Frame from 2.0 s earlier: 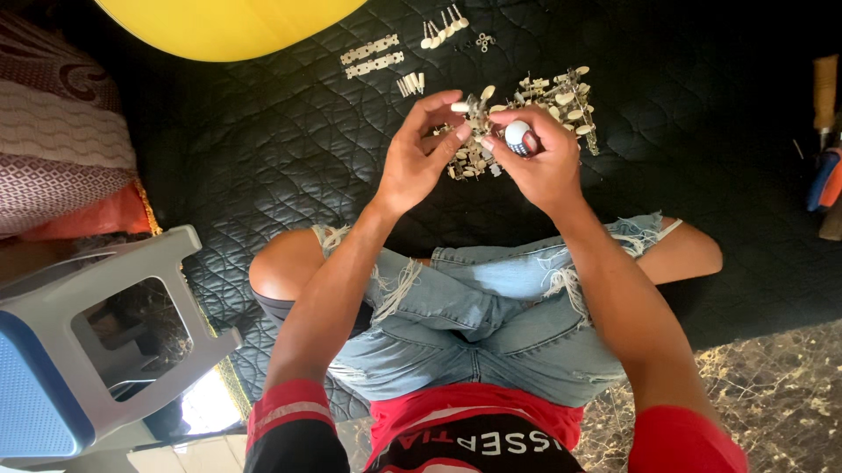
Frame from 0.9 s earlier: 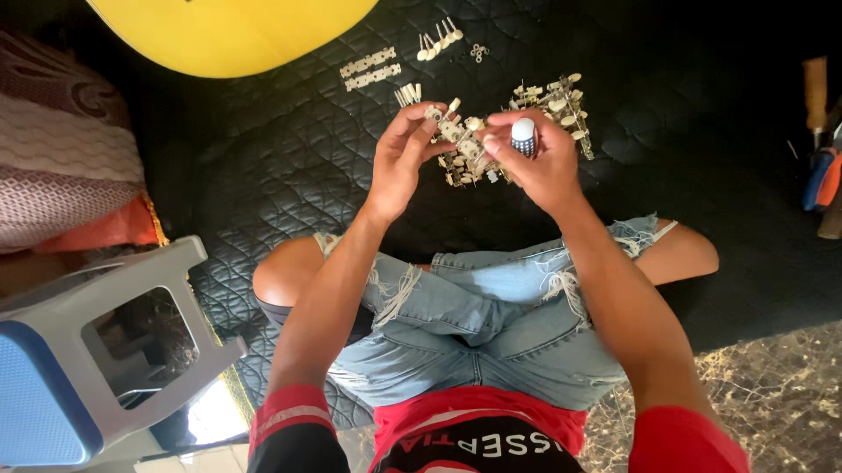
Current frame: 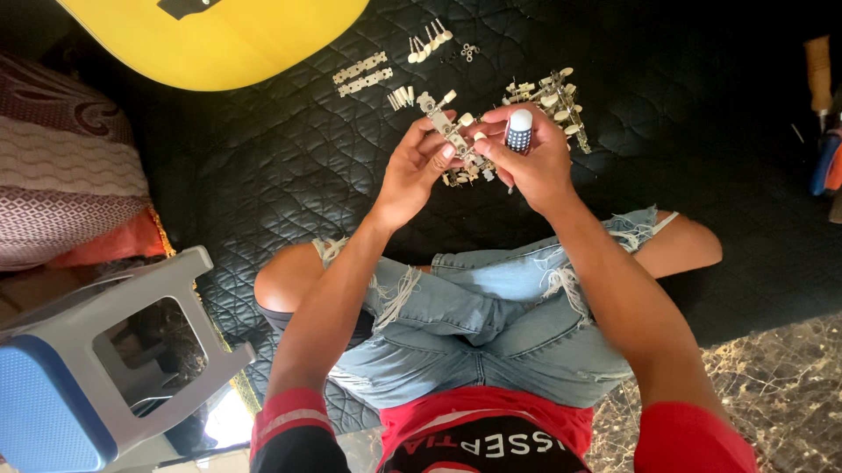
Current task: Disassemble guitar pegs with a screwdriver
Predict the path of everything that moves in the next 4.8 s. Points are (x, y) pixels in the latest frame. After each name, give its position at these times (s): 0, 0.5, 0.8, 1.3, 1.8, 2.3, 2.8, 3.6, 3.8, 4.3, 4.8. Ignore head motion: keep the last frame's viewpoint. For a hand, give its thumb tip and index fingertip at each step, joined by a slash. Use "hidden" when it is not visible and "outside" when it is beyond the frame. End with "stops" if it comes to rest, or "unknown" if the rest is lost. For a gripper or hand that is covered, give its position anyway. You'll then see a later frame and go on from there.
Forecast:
metal guitar tuner strip with white pegs: (455, 135) (450, 131) (448, 124) (449, 123) (445, 121) (435, 136) (439, 138) (431, 120) stops
stars-and-stripes screwdriver: (518, 137) (510, 140) (513, 136) (507, 143) (539, 124) (512, 145) (494, 147) (497, 143) (494, 145) (495, 142) (490, 149)
left hand: (451, 150)/(451, 109) (444, 139)/(444, 109) (442, 140)/(441, 112) (439, 140)/(447, 117) (426, 128)/(444, 106) (417, 129)/(438, 106) (423, 131)/(447, 109) (419, 136)/(416, 113) (420, 134)/(415, 110) (434, 141)/(421, 104) (433, 145)/(418, 107)
right hand: (479, 145)/(490, 123) (481, 143)/(487, 124) (479, 138)/(486, 122) (475, 149)/(483, 129) (525, 125)/(516, 107) (531, 124)/(532, 116) (503, 143)/(517, 126) (508, 143)/(525, 125) (504, 147)/(521, 127) (500, 147)/(516, 127) (487, 155)/(508, 133)

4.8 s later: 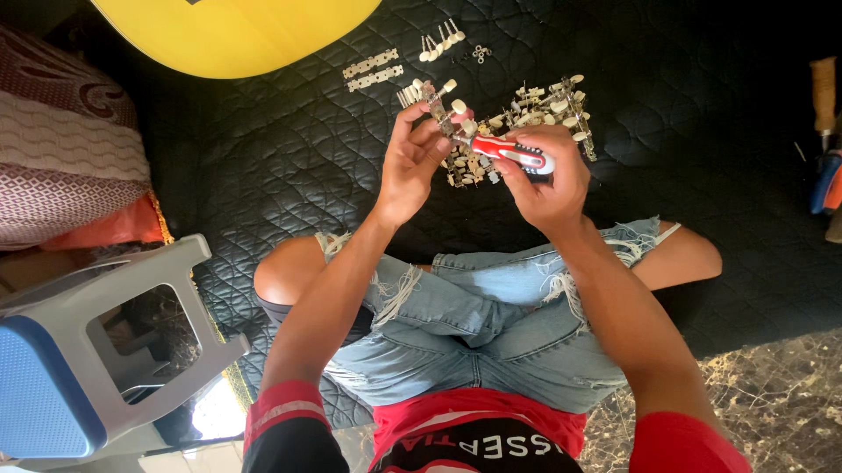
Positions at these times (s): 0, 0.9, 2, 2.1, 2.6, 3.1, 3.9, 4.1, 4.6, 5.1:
metal guitar tuner strip with white pegs: (446, 121) (445, 122) (436, 119) (435, 117) (434, 129) (433, 128) (435, 132) (433, 127) (430, 130) (430, 144)
stars-and-stripes screwdriver: (504, 151) (510, 142) (491, 146) (491, 146) (490, 162) (489, 162) (484, 169) (485, 164) (499, 154) (492, 161)
left hand: (444, 144)/(431, 106) (424, 118)/(455, 104) (421, 127)/(437, 107) (420, 125)/(437, 107) (416, 128)/(436, 126) (420, 129)/(433, 129) (422, 129)/(429, 137) (420, 122)/(427, 129) (433, 127)/(431, 125) (420, 122)/(430, 129)
right hand: (500, 156)/(523, 136) (516, 151)/(535, 128) (491, 162)/(513, 151) (489, 163)/(511, 151) (490, 171)/(506, 156) (496, 169)/(498, 150) (479, 180)/(495, 164) (487, 171)/(497, 156) (508, 157)/(505, 143) (500, 166)/(500, 149)

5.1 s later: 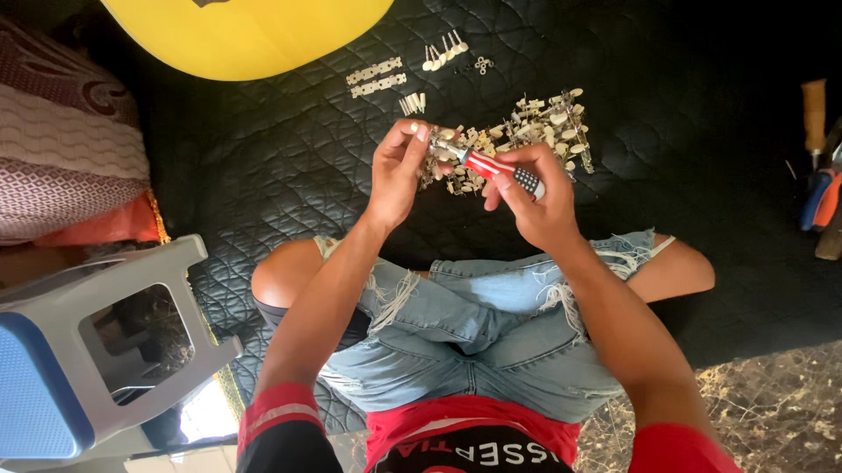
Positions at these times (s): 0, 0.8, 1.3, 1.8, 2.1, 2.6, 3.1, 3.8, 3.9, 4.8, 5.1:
metal guitar tuner strip with white pegs: (433, 150) (432, 165) (432, 165) (433, 166) (431, 171) (429, 174) (431, 172) stops
stars-and-stripes screwdriver: (493, 168) (501, 170) (498, 169) (495, 178) (493, 187) (483, 199) (493, 165) (503, 155) stops
left hand: (423, 129)/(434, 136) (430, 132)/(439, 149) (432, 129)/(450, 147) (427, 133)/(444, 156) (426, 139)/(444, 163) (425, 139)/(440, 166) (424, 125)/(452, 149) (431, 131)/(460, 142) (432, 134)/(461, 145) (431, 143)/(451, 145) (435, 147)/(455, 150)
right hand: (502, 173)/(502, 158) (518, 163)/(508, 164) (510, 163)/(503, 163) (509, 166)/(500, 170) (503, 178)/(502, 172) (481, 206)/(484, 192) (493, 175)/(522, 153) (524, 151)/(530, 131) (520, 155)/(536, 131) (516, 167)/(534, 138) (515, 164)/(536, 134)

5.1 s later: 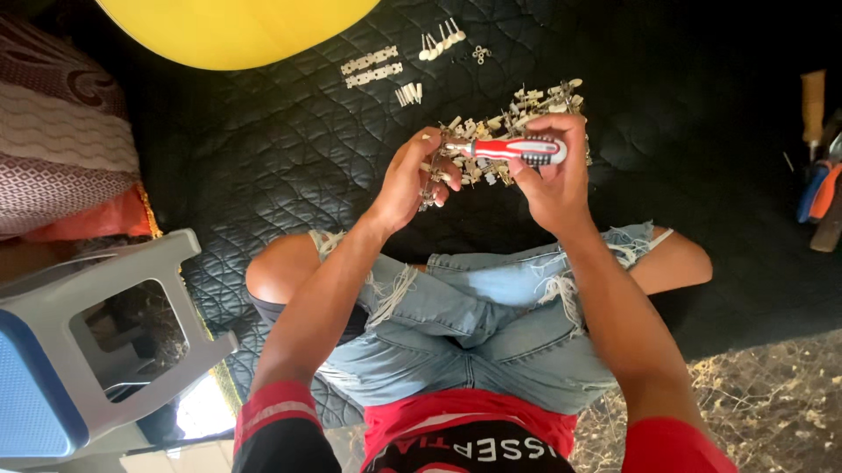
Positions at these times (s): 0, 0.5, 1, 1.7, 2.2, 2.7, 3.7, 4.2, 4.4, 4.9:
metal guitar tuner strip with white pegs: (433, 171) (432, 171) (434, 169) (448, 179) (451, 182) (449, 180) (436, 165) stops
stars-and-stripes screwdriver: (507, 150) (506, 152) (519, 139) (516, 175) (505, 176) (503, 174) (529, 145) (515, 146) stops
left hand: (432, 140)/(452, 144) (433, 137)/(456, 142) (434, 135)/(456, 143) (446, 143)/(476, 141) (451, 150)/(480, 136) (451, 149)/(469, 143) (433, 132)/(453, 123) (438, 139)/(452, 126) stops
right hand: (514, 158)/(535, 128) (521, 151)/(530, 128) (521, 151)/(533, 130) (489, 162)/(485, 160) (471, 163)/(475, 158) (470, 163)/(473, 157) (556, 137)/(556, 124) (542, 146)/(544, 133) (542, 147)/(545, 134) (537, 151)/(540, 137)

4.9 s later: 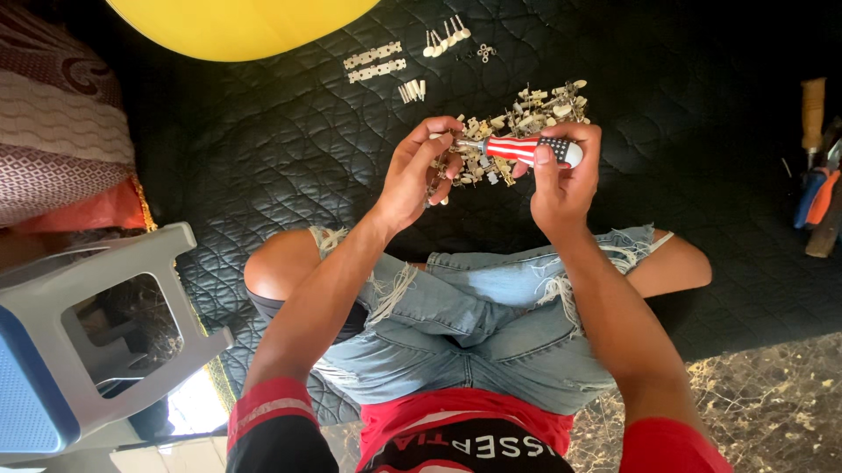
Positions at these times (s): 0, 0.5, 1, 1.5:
right hand: (545, 151)/(548, 137) (529, 155)/(546, 135) (535, 147)/(548, 124) (526, 151)/(547, 127)

